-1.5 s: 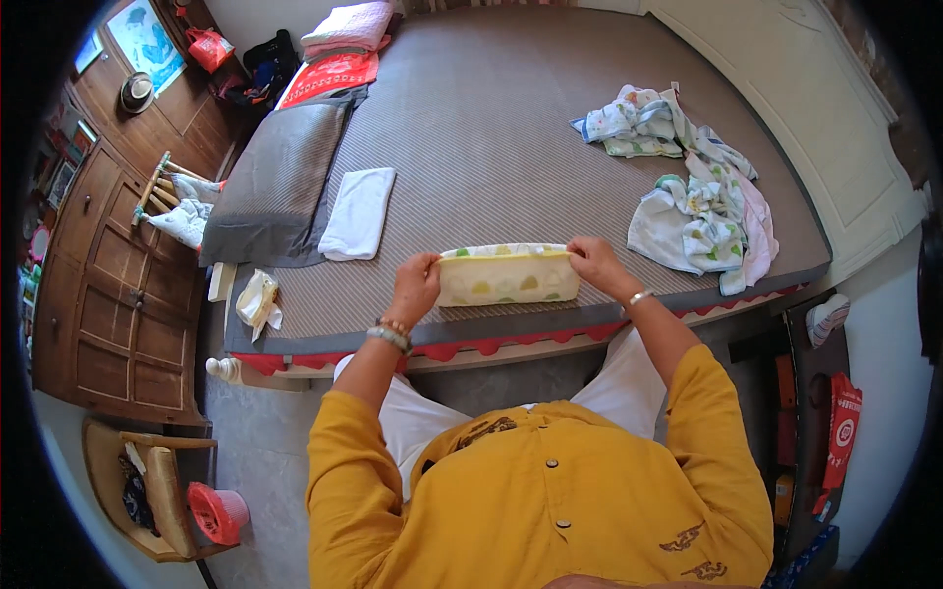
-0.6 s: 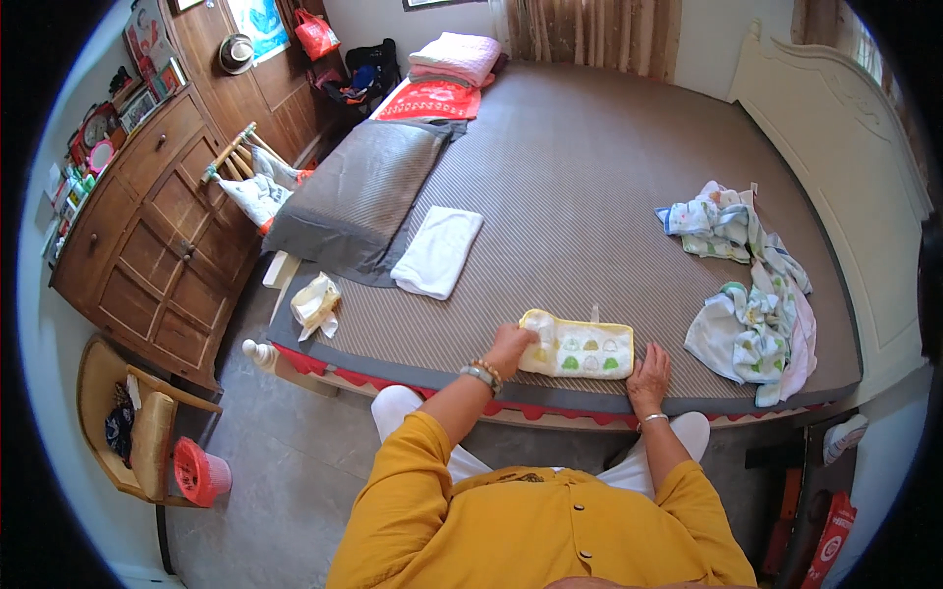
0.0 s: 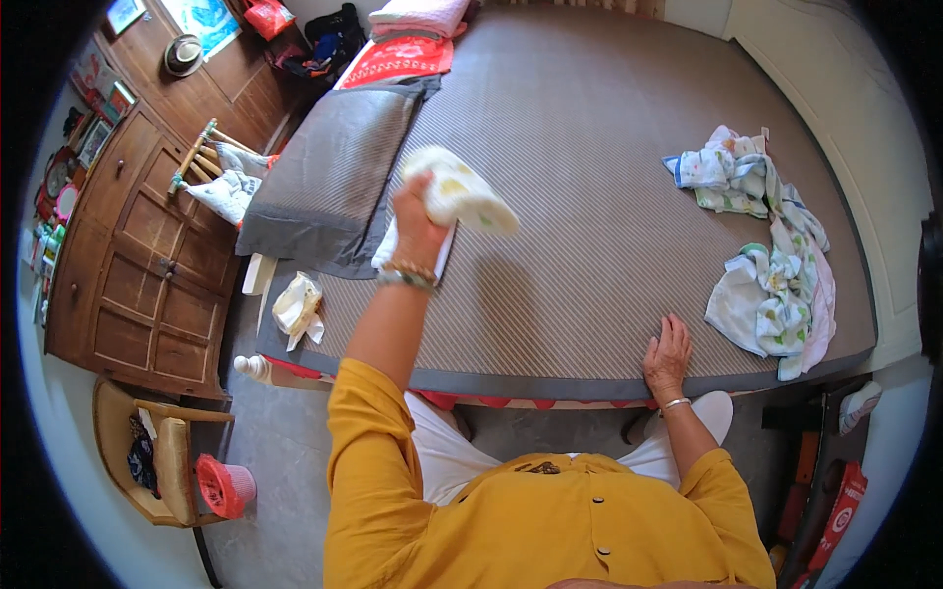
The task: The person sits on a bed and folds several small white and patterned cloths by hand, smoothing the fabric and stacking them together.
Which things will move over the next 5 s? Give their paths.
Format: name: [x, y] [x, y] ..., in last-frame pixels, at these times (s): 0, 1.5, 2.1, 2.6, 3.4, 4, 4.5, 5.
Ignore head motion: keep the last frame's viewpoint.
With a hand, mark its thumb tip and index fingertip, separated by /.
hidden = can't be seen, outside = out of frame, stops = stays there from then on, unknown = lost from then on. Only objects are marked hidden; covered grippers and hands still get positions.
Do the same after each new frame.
yellow-edged patterned cloth: [457, 188] [426, 221] stops
floral cloth with dark blue trim: [734, 303] [736, 297] [677, 319] [607, 349] [615, 375] [546, 384] [626, 247] [590, 324]
left hand: [428, 172]/[437, 156] [481, 337]/[475, 318] [494, 338]/[488, 320] [539, 375]/[546, 363] [631, 325]/[624, 327] [424, 255]/[441, 251] [406, 245]/[411, 240] [460, 362]/[467, 361]
right hand: [654, 341]/[667, 319] [678, 322]/[696, 301] [608, 337]/[608, 334] [565, 393]/[566, 390] [645, 343]/[641, 329] [659, 335]/[655, 331] [742, 278]/[735, 268] [694, 361]/[690, 353]

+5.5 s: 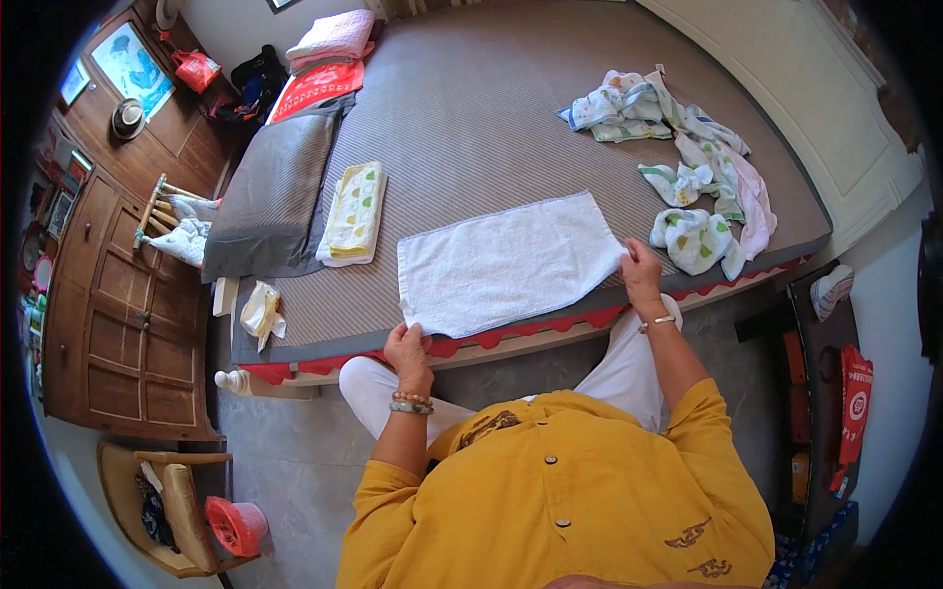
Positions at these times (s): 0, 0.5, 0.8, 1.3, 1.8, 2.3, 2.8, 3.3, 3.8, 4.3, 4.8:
floral cloth with dark blue trim: [507, 264] [486, 260] [486, 263] [496, 272] [513, 301] [523, 310] [521, 316] [522, 315] [526, 257] [503, 246] [494, 267]
left hand: [414, 324]/[412, 320] [485, 307]/[490, 301] [485, 307]/[489, 301] [494, 322]/[490, 310] [453, 310]/[454, 302] [493, 255]/[488, 239] [497, 266]/[500, 259] [497, 265]/[494, 258] [431, 236]/[435, 221] [413, 215]/[415, 209] [441, 317]/[443, 314]
right hand: [624, 256]/[625, 245] [495, 311]/[494, 295] [503, 310]/[500, 299] [522, 327]/[520, 317] [567, 349]/[566, 340] [564, 358]/[564, 349] [566, 354]/[566, 345] [569, 348]/[571, 340] [615, 253]/[615, 243] [584, 176]/[583, 170] [575, 289]/[569, 285]

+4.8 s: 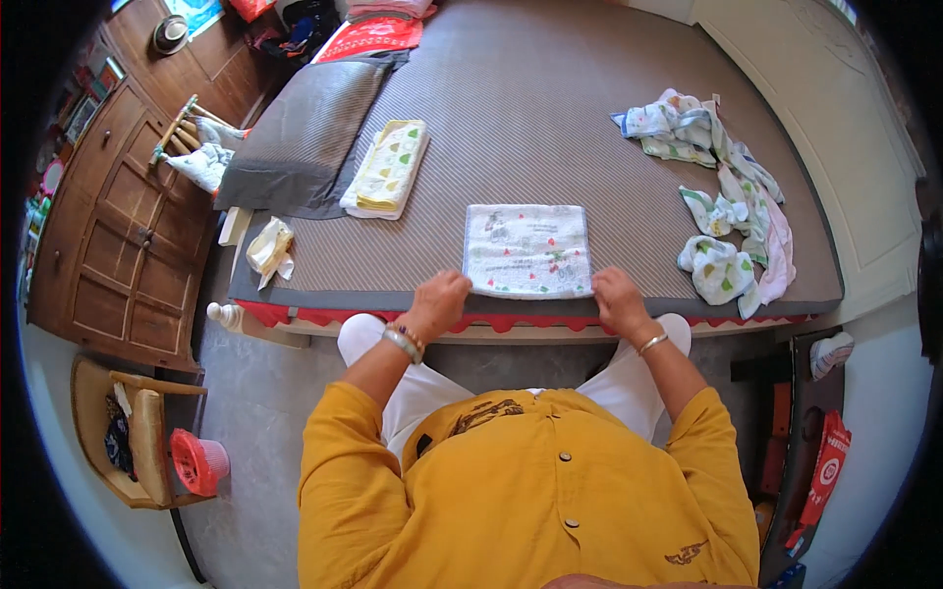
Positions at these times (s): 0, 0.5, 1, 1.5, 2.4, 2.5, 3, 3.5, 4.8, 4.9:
floral cloth with dark blue trim: [528, 252] [537, 252] [528, 242] [533, 246] [536, 250] [534, 247] [447, 108] [409, 138] [407, 142] [399, 143]
left hand: [463, 289]/[465, 287] [470, 249]/[469, 241] [468, 229]/[460, 217] [486, 247]/[486, 233] [482, 297]/[484, 266] [479, 297]/[477, 273] [402, 130]/[401, 131] [381, 172]/[373, 172] [411, 146]/[393, 130] [423, 143]/[410, 124]
right hand: [601, 293]/[597, 287] [608, 257]/[605, 255] [593, 234]/[596, 228] [610, 269]/[618, 247] stops

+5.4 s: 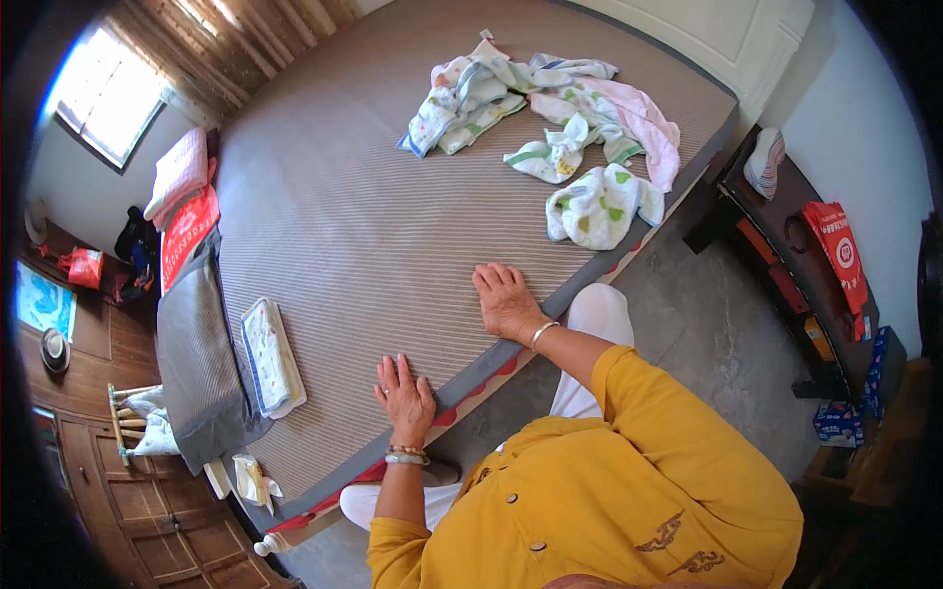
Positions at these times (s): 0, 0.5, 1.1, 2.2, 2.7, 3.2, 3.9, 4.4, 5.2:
green-patterned cloth with light blue edging: [601, 206] [603, 201] [566, 204] [408, 478] [350, 355] [409, 324] [404, 338] [415, 324] [414, 327]
left hand: [423, 381]/[402, 356] [423, 373]/[401, 352] [428, 374]/[401, 356] [372, 470]/[372, 459] [245, 372]/[237, 369] [379, 415]/[379, 412] [383, 401]/[372, 390] [373, 362]/[356, 346] [367, 364]/[346, 349]
right hand: [486, 299]/[479, 274] [617, 210]/[614, 204] [543, 191]/[549, 194] [495, 405]/[485, 394] [479, 213]/[468, 208] [543, 276]/[538, 275] [519, 272]/[505, 258] [455, 274]/[443, 258] [480, 245]/[473, 221]

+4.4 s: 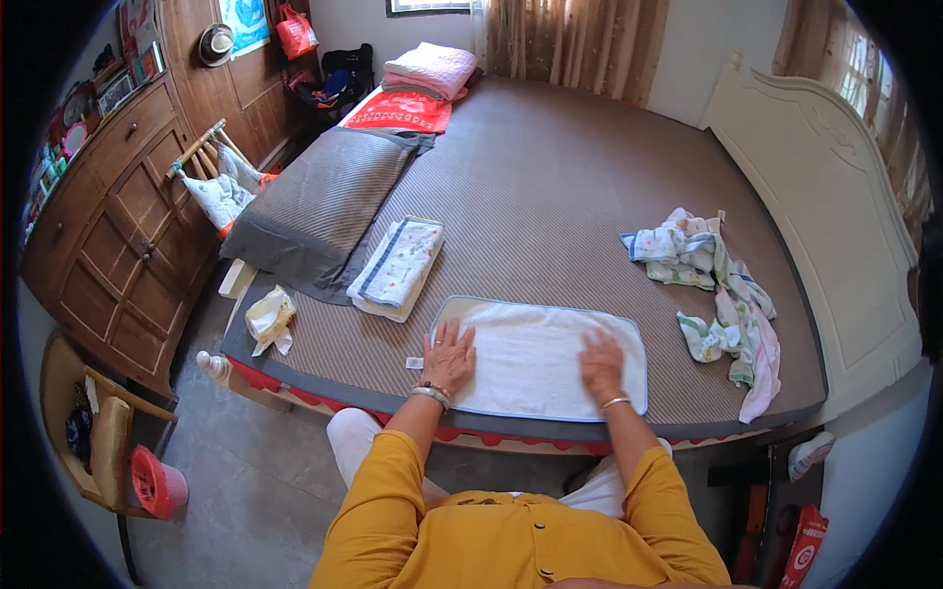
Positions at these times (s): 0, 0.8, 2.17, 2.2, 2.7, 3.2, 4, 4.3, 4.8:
left hand: [472, 352]/[469, 329] [467, 349]/[461, 323] [474, 327]/[470, 305] [470, 327]/[465, 304] [475, 356]/[467, 330] [479, 355]/[471, 329] [451, 384]/[449, 358] stops
right hand: [580, 354]/[583, 336] [612, 351]/[621, 332] [610, 353]/[618, 334] [610, 353]/[618, 334] [603, 350]/[615, 330] [570, 336]/[572, 318] [631, 399]/[636, 379] [632, 398]/[637, 376] [639, 396]/[648, 373]

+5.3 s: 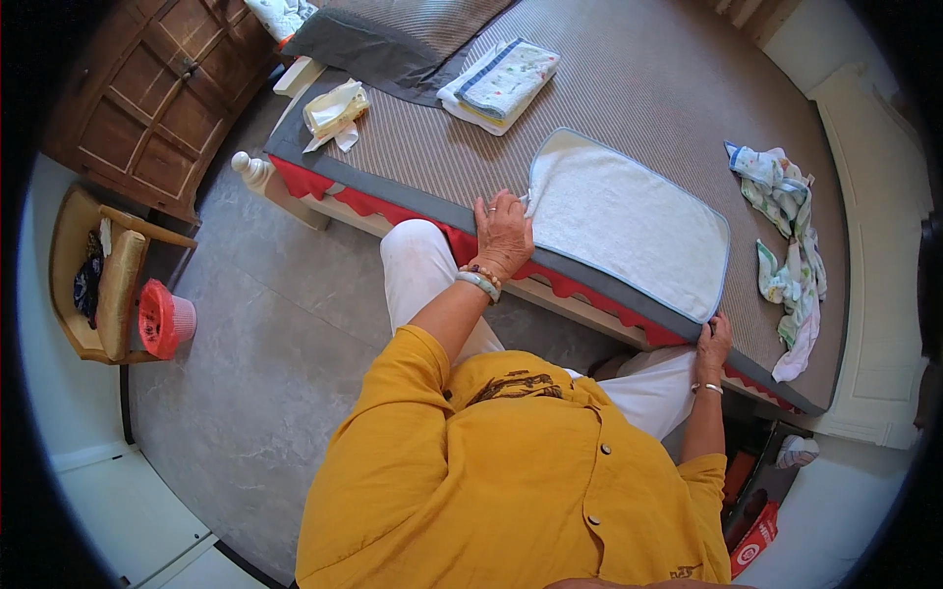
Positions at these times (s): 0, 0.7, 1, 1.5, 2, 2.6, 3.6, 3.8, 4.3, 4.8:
green-patterned cloth with light blue edging: [628, 224] [624, 221] [626, 223] [627, 224] [632, 226] [640, 217] [639, 227] [635, 228] [636, 230] [638, 244]
left hand: [529, 225]/[523, 208] [523, 211]/[516, 206] [522, 216]/[517, 212] [516, 217]/[512, 214] [522, 219]/[520, 215] [605, 273]/[606, 264] [636, 294]/[637, 279] [639, 285]/[640, 276] [627, 272]/[631, 272] [622, 272]/[622, 263]
right hand: [708, 325]/[714, 318] [701, 305]/[707, 301] [699, 304]/[710, 300] [705, 305]/[703, 306] [704, 310]/[707, 305] [650, 283]/[657, 274] [636, 295]/[652, 274] [642, 295]/[652, 273] [640, 299]/[649, 277] [649, 320]/[656, 299]

